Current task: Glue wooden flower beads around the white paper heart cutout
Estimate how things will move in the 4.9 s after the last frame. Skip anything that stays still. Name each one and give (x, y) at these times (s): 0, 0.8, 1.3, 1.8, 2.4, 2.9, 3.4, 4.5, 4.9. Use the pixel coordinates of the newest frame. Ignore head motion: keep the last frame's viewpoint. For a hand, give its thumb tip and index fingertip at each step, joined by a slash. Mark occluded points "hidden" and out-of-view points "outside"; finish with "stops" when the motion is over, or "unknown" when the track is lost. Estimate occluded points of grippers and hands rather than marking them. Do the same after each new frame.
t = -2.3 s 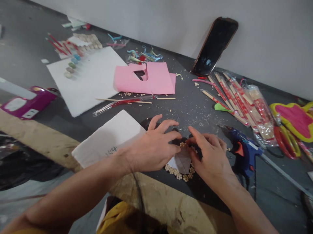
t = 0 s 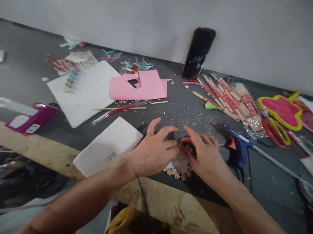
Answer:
blue hot glue gun: (239, 144) (239, 144) (239, 144) (239, 144) (239, 144) (239, 144) (239, 144) (232, 154) (228, 158)
white foam block marked 154: (108, 148) (108, 148) (108, 148) (108, 148) (91, 146) (101, 127) (117, 127) stops
left hand: (172, 152)/(174, 154) (160, 138)/(173, 140) (176, 170)/(175, 135) (169, 157)/(171, 132) unknown
right hand: (188, 145)/(182, 128) (194, 147)/(184, 129) (202, 148)/(204, 122) (210, 189)/(215, 164) (110, 180)/(106, 165) (122, 163)/(121, 143) (251, 169)/(255, 167) unknown

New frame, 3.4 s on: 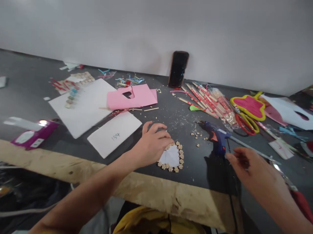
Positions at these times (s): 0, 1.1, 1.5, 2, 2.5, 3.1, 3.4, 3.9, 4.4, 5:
blue hot glue gun: (219, 137) (212, 143) (209, 146) (206, 147) (204, 146) (205, 147) (208, 144) (207, 139) (205, 135) (205, 135)
left hand: (164, 141)/(173, 144) (167, 151)/(173, 146) (171, 155)/(173, 145) (171, 155)/(173, 144) (171, 156)/(173, 144) (171, 155)/(173, 144) (171, 156)/(173, 144) (171, 158)/(173, 144) stops

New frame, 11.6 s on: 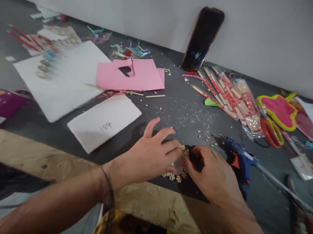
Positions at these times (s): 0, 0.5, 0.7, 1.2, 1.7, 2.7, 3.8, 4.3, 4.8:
left hand: (176, 168)/(178, 151) (179, 174)/(181, 150) (178, 174)/(181, 150) (180, 174)/(180, 151) (179, 175)/(181, 150) (180, 174)/(180, 151) (181, 175)/(179, 150) (180, 175)/(179, 150) (166, 150)/(181, 146)
right hand: (186, 156)/(193, 154) (188, 154)/(191, 154) (190, 151)/(193, 150) (188, 154)/(190, 153) (189, 154)/(191, 153) (188, 154)/(189, 150) (190, 154)/(189, 152) (188, 154)/(188, 153) (193, 152)/(189, 152)

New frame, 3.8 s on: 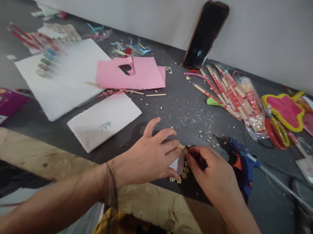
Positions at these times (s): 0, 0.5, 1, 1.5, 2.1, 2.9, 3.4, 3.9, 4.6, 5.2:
white paper heart edged with wooden flower beads: (178, 164) (178, 164) (175, 163) (173, 161) (173, 161) (173, 161) (173, 161) (173, 161) (170, 161) (170, 162)
left hand: (181, 176)/(179, 151) (180, 176)/(179, 151) (166, 150)/(182, 146) (166, 146)/(183, 145) (172, 135)/(176, 132) (166, 128)/(175, 129) (161, 136)/(168, 139) (155, 167)/(160, 143) (154, 155)/(154, 145) (155, 154)/(154, 145)
right hand: (190, 154)/(189, 152) (188, 154)/(189, 154) (193, 153)/(190, 152) (196, 151)/(191, 150) (218, 148)/(212, 143) (195, 125)/(191, 126) (211, 115)/(208, 109) (195, 140)/(194, 131) (176, 147)/(173, 136) (177, 146)/(171, 136)

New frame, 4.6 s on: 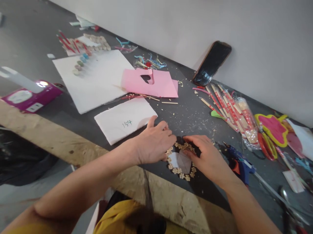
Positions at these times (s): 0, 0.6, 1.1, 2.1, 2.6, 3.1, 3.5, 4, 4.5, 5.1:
left hand: (167, 154)/(168, 145) (168, 154)/(168, 146) (165, 154)/(168, 146) (167, 152)/(168, 146) (173, 162)/(178, 154) (175, 175)/(179, 171) (177, 172)/(179, 170) (178, 176)/(184, 153) (172, 185)/(173, 155) (167, 180)/(170, 161)
right hand: (186, 149)/(183, 139) (187, 148)/(183, 139) (191, 148)/(188, 137) (174, 169)/(179, 152) (200, 194)/(203, 186) (191, 185)/(191, 177) (192, 182)/(191, 177) (211, 179)/(212, 161) (200, 177)/(212, 157) (196, 172)/(210, 152)

